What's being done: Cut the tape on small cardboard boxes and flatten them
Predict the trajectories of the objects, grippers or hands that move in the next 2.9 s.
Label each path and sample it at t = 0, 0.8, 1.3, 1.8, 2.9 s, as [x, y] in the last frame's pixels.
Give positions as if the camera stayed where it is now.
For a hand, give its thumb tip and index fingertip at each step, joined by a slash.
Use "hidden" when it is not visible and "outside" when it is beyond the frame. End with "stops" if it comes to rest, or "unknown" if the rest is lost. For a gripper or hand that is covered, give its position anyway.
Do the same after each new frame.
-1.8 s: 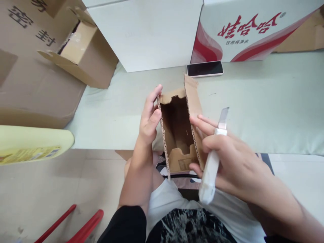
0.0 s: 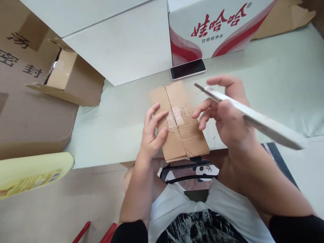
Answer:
white utility knife: [246, 115] [216, 126] [249, 114] [203, 108] [209, 112]
small brown cardboard box: [179, 122] [178, 123] [163, 114] [160, 104] [146, 105]
left hand: [166, 130]/[168, 113] [171, 130]/[172, 115] [145, 120]/[145, 111] [162, 149]/[153, 127] [144, 124]/[131, 112]
right hand: [215, 98]/[203, 90] [182, 118]/[182, 119] [215, 92]/[211, 95] [185, 109]/[194, 107] [187, 108]/[203, 101]

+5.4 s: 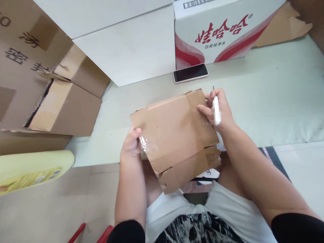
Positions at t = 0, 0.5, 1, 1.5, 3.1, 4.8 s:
white utility knife: [216, 109] [231, 112] hidden hidden [104, 134] hidden
small brown cardboard box: [176, 138] [161, 105] [198, 76] [291, 3] stops
small brown cardboard box: [65, 108] [65, 108] [65, 108] [65, 108] [104, 120] [182, 117]
left hand: [139, 124]/[142, 118] [120, 114]/[122, 110] [125, 116]/[130, 114] [125, 116]/[130, 116] [33, 175]/[55, 173] [160, 110]/[148, 96]
right hand: [194, 109]/[210, 100] [202, 109]/[201, 107] unknown

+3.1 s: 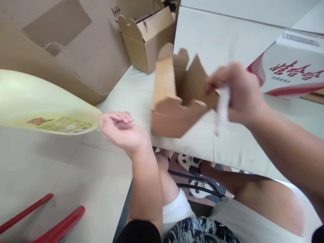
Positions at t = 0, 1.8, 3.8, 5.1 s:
white utility knife: [222, 108] hidden [319, 148] outside
small brown cardboard box: [180, 95] [240, 125] [238, 121] [271, 134]
left hand: [108, 116]/[124, 124] [246, 110]/[226, 92] [222, 99]/[219, 106] [275, 155]/[283, 134]

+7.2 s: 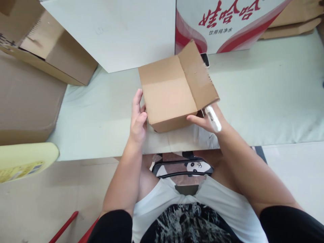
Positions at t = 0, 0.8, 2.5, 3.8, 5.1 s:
white utility knife: [213, 118] [228, 111] [248, 107] [218, 104] hidden
small brown cardboard box: [176, 89] [181, 88] [177, 110] [168, 110] hidden
left hand: [146, 115]/[141, 90] [161, 127]/[149, 93] [149, 111]/[143, 114] [113, 101]/[131, 99] [111, 107]/[116, 110]
right hand: [184, 119]/[191, 94] [205, 93]/[202, 96] [215, 92]/[211, 89] [203, 100]/[209, 95] unknown

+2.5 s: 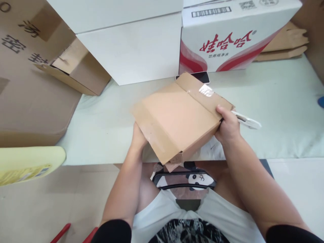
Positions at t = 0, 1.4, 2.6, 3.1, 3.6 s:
white utility knife: [246, 121] [219, 117] hidden hidden outside
small brown cardboard box: [180, 120] [172, 120] hidden hidden [290, 41]
left hand: [154, 121]/[148, 123] [124, 111]/[139, 109] [122, 116]/[125, 119] [141, 113]/[142, 114] [163, 121]/[163, 122]
right hand: [215, 106]/[212, 103] [204, 113]/[210, 108] unknown

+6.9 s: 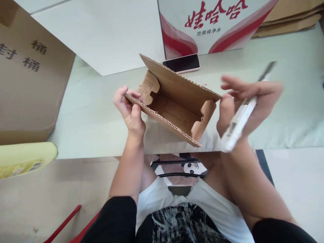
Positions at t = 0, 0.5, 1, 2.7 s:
white utility knife: [244, 113] [226, 130] [208, 143] [210, 123]
small brown cardboard box: [172, 105] [161, 113] [161, 118] [149, 116]
left hand: [134, 108]/[125, 89] [128, 109]/[124, 91] [141, 112]/[147, 93] unknown
right hand: [224, 97]/[237, 103] [193, 128]/[209, 113] [178, 149]/[190, 133] [182, 120]/[189, 113]

